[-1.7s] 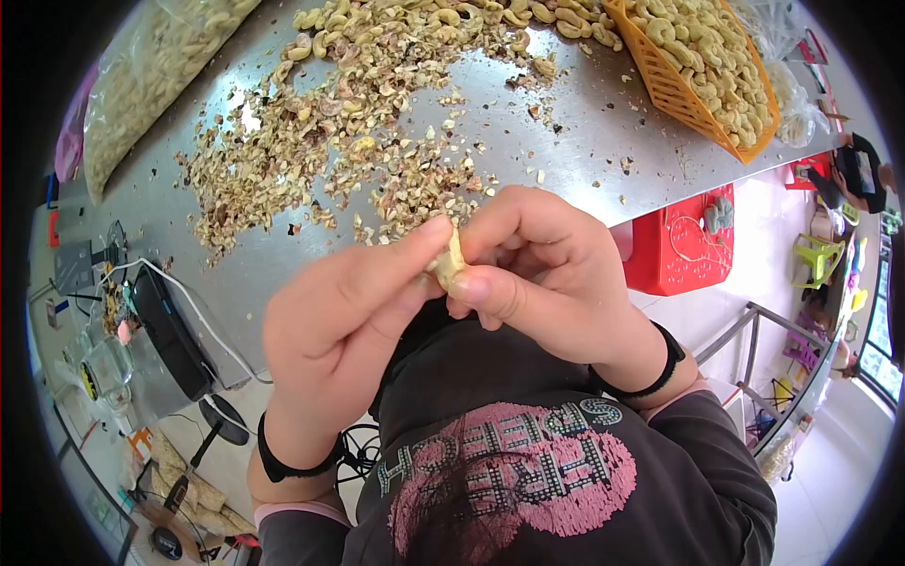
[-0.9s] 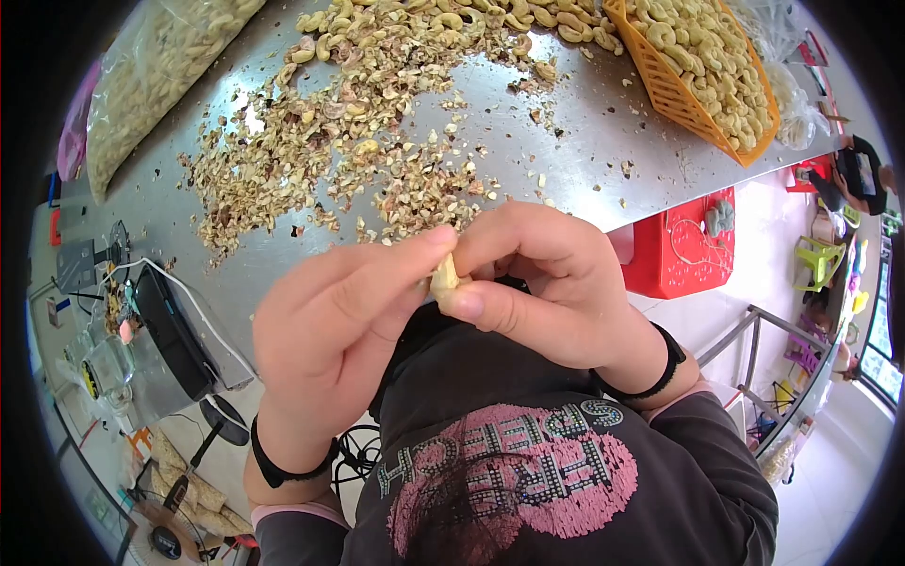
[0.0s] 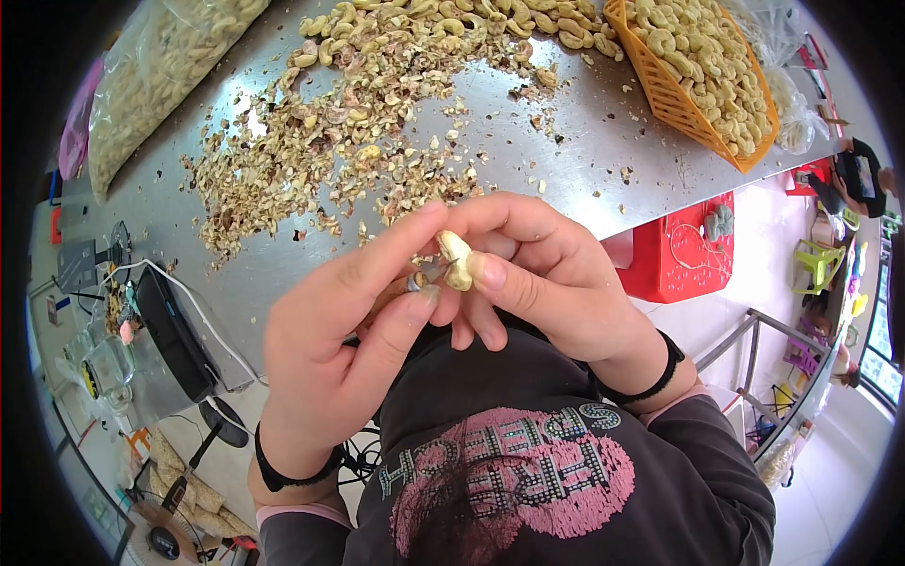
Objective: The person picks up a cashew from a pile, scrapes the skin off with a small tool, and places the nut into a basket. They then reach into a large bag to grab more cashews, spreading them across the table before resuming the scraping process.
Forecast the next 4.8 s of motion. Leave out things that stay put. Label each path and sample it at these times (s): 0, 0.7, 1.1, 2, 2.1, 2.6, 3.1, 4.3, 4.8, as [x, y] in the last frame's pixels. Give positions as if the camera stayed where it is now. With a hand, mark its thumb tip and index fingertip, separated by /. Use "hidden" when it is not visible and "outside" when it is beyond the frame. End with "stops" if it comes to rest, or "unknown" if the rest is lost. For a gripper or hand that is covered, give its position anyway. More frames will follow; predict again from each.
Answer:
pale cashew nut: [457, 259] [463, 253] [462, 241] [474, 250] [474, 252] [470, 255] [482, 259] [473, 269] [463, 284]
small wooden-handled scraping knife: [419, 280] [429, 264] [413, 252] [442, 284] [443, 284] [445, 262] [450, 292] [432, 288] [417, 277]
left hand: [421, 299]/[433, 216] [419, 279]/[440, 209] [402, 271]/[412, 204] [442, 301]/[449, 208] [444, 300]/[455, 210] [437, 273]/[450, 208] [446, 313]/[446, 211] [430, 306]/[438, 226] [420, 293]/[454, 246]
right hand: [483, 264]/[439, 253] [473, 279]/[428, 234] [479, 263]/[429, 221] [503, 243]/[437, 216] [498, 245]/[433, 219] [474, 265]/[437, 216] [516, 293]/[458, 228] [464, 311]/[456, 234] [453, 315]/[451, 247]

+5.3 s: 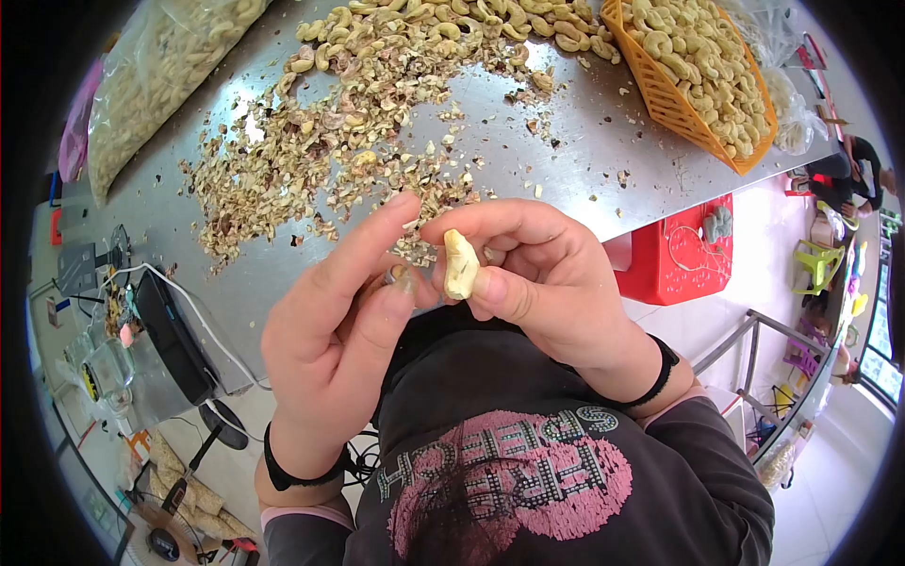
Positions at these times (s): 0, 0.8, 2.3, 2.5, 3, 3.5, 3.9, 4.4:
pale cashew nut: [460, 265] [481, 266] [473, 250] [474, 253] [468, 255] [475, 249] [482, 263] [486, 252]
small wooden-handled scraping knife: [397, 275] [418, 287] [430, 281] [435, 283] [427, 266] [423, 291] [433, 298] [440, 274]
left hand: [389, 289]/[390, 218] [429, 308]/[432, 222] [432, 297]/[434, 217] [437, 300]/[436, 219] [421, 286]/[432, 225] [419, 309]/[445, 244] [440, 318]/[439, 229] [438, 312]/[456, 244]
right hand: [484, 281]/[442, 227] [486, 297]/[485, 238] [495, 261]/[495, 241] [494, 272]/[499, 247] [491, 272]/[498, 249] [489, 255]/[469, 212] [502, 254]/[462, 225] [511, 239]/[482, 223]

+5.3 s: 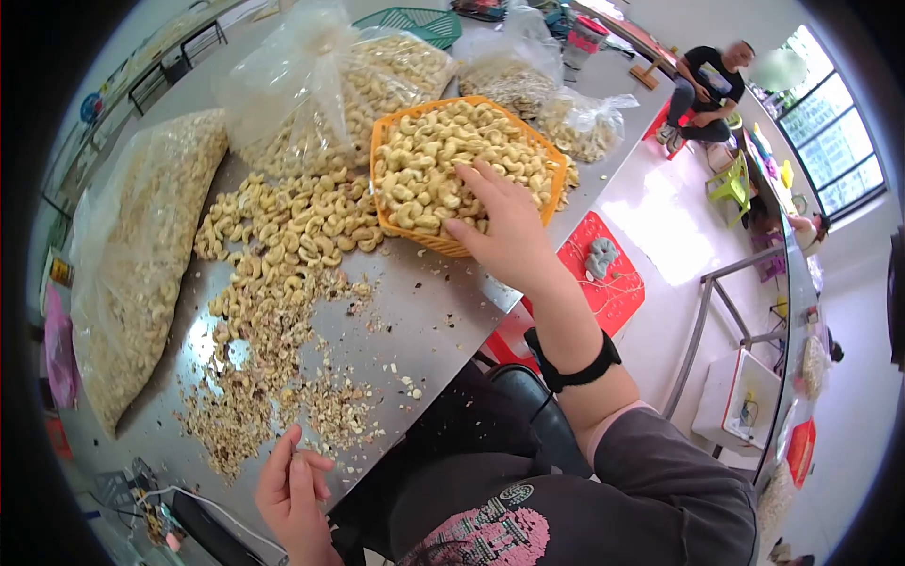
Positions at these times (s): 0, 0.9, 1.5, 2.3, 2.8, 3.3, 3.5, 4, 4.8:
pile of loose cashews: [293, 219] [293, 219] [293, 219] [304, 226] [298, 238] [317, 239] [298, 259] stops
left hand: [296, 458]/[291, 426] [177, 431]/[182, 414] [166, 344]/[166, 335] [226, 201]/[219, 200] [225, 202]/[219, 209] [264, 229]/[259, 229] [219, 222]/[212, 226] [209, 214]/[202, 219] [223, 251]/[215, 258]
right hand: [452, 225]/[466, 170] [402, 362]/[397, 331] [393, 354]/[391, 331] [390, 344]/[390, 327] [387, 342]/[386, 328] unknown

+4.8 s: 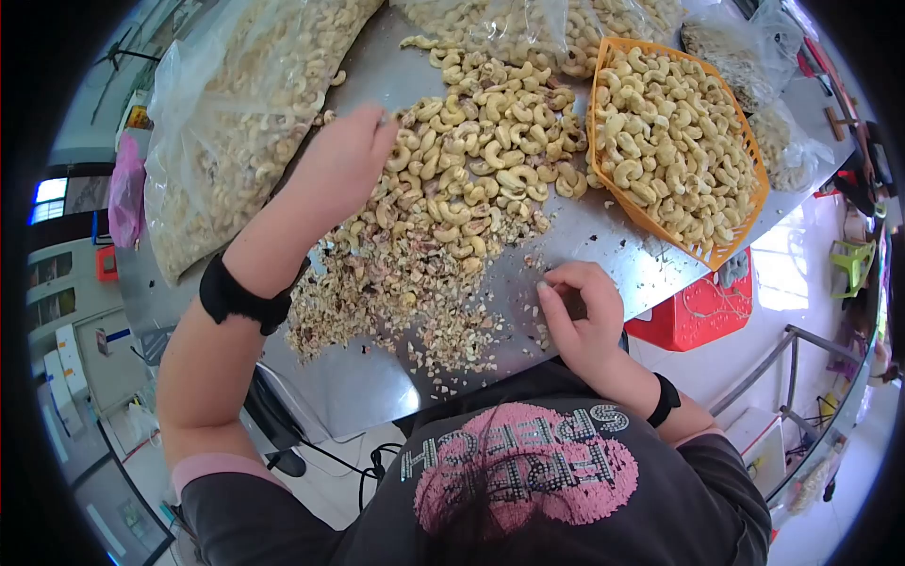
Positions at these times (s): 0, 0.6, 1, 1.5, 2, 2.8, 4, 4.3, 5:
small wooden-handled scraping knife: [385, 119] [327, 193] [348, 226] [396, 314] [479, 344] [423, 319] [347, 278] [379, 283] [402, 373]
cashew nut with brown skin patches: hidden hidden hidden hidden hidden hidden hidden [392, 287] [435, 374]
pile of loose cashews: [470, 149] [437, 215] stops
heap of cashew skin scraps: [393, 294] [393, 294] [393, 294] [417, 312] [382, 301] [369, 305] [375, 291] stops
left hand: [373, 123]/[357, 127] [344, 216]/[341, 225] [360, 246]/[351, 243] [395, 324]/[391, 310] [472, 364]/[468, 360] [445, 342]/[445, 344] [361, 284]/[351, 273] [393, 299]/[382, 278] [425, 381]/[430, 360]
right hand: [545, 292]/[556, 281] [462, 287]/[453, 243] [458, 308]/[453, 265] [476, 322]/[474, 285] [540, 296]/[542, 264] [510, 344]/[506, 318] [462, 337]/[462, 309] [459, 343]/[458, 317] [444, 384]/[427, 355]

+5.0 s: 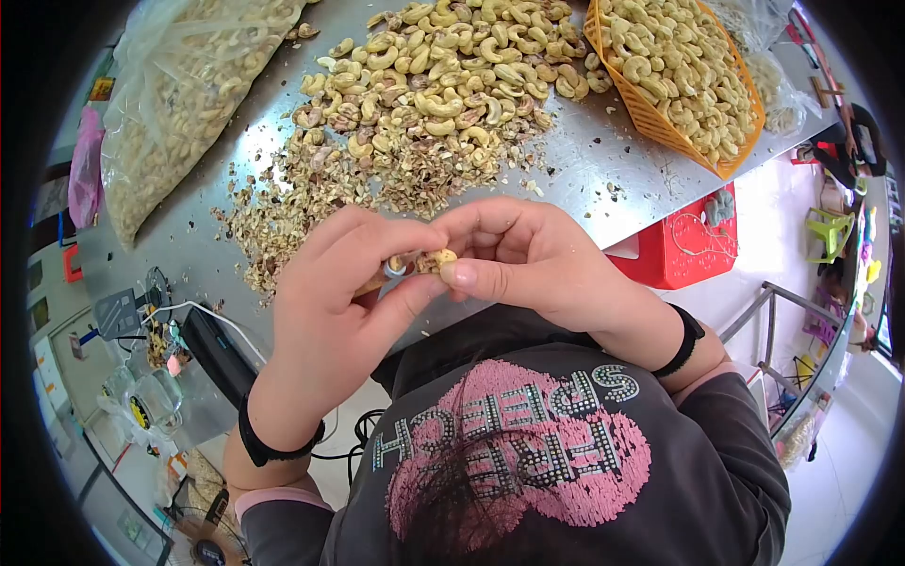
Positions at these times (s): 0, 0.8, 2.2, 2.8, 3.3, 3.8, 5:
small wooden-handled scraping knife: [393, 267] [433, 270] [421, 265] [404, 250] [409, 246] [418, 272] [420, 289]
cashew nut with brown skin patches: [440, 263] [458, 243] [454, 244] [451, 243] [460, 236] [455, 254] [452, 268]
left hand: [424, 280]/[433, 243] [428, 298]/[421, 219] [423, 281]/[427, 221] [409, 268]/[407, 230] [415, 272]/[424, 223] [430, 289]/[442, 221] [421, 308]/[443, 224]
right hand: [456, 270]/[428, 241] [468, 280]/[456, 216] [464, 272]/[449, 218] [463, 271]/[448, 221] [471, 266]/[456, 221] [466, 280]/[455, 233] [459, 298]/[456, 254]

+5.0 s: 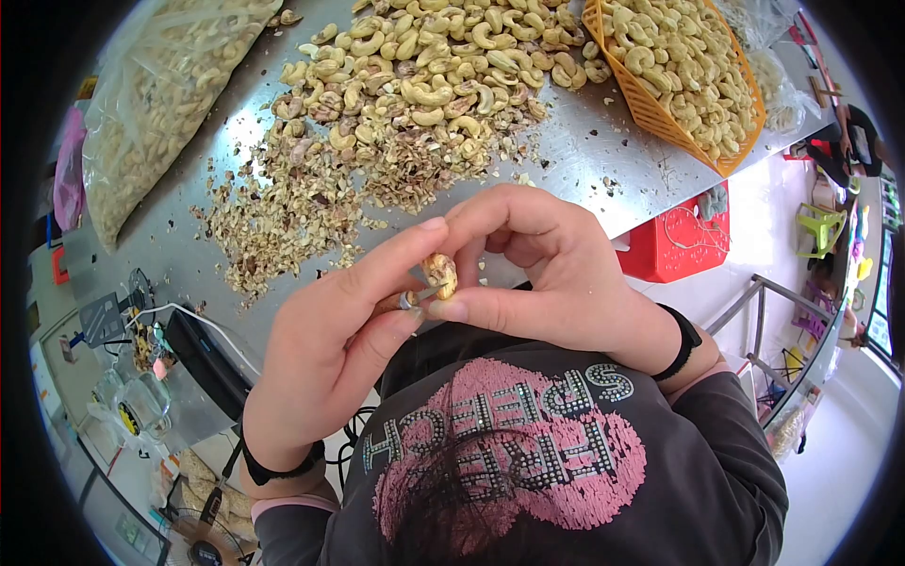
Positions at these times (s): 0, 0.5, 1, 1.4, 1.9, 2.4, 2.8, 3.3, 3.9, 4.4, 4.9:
small wooden-handled scraping knife: [407, 299] [420, 285] [408, 266] [397, 277] [410, 283] [410, 281] [409, 280] [420, 284] [403, 282] [396, 275] hidden
left hand: [408, 317]/[431, 227] [414, 303]/[443, 240] [402, 279]/[429, 225] [394, 294]/[406, 222] [408, 300]/[421, 246] [407, 297]/[416, 249] [406, 300]/[412, 239] [409, 296]/[424, 242] [406, 303]/[406, 237] [400, 300]/[402, 242] [404, 304]/[417, 250]
right hand: [450, 307]/[446, 259] [447, 305]/[457, 268] [445, 309]/[447, 261] [450, 299]/[441, 244] [451, 288]/[444, 246] [447, 282]/[437, 238] [450, 288]/[438, 236] [444, 299]/[434, 247] [448, 295]/[448, 242] [447, 303]/[450, 255] [456, 297]/[455, 266]

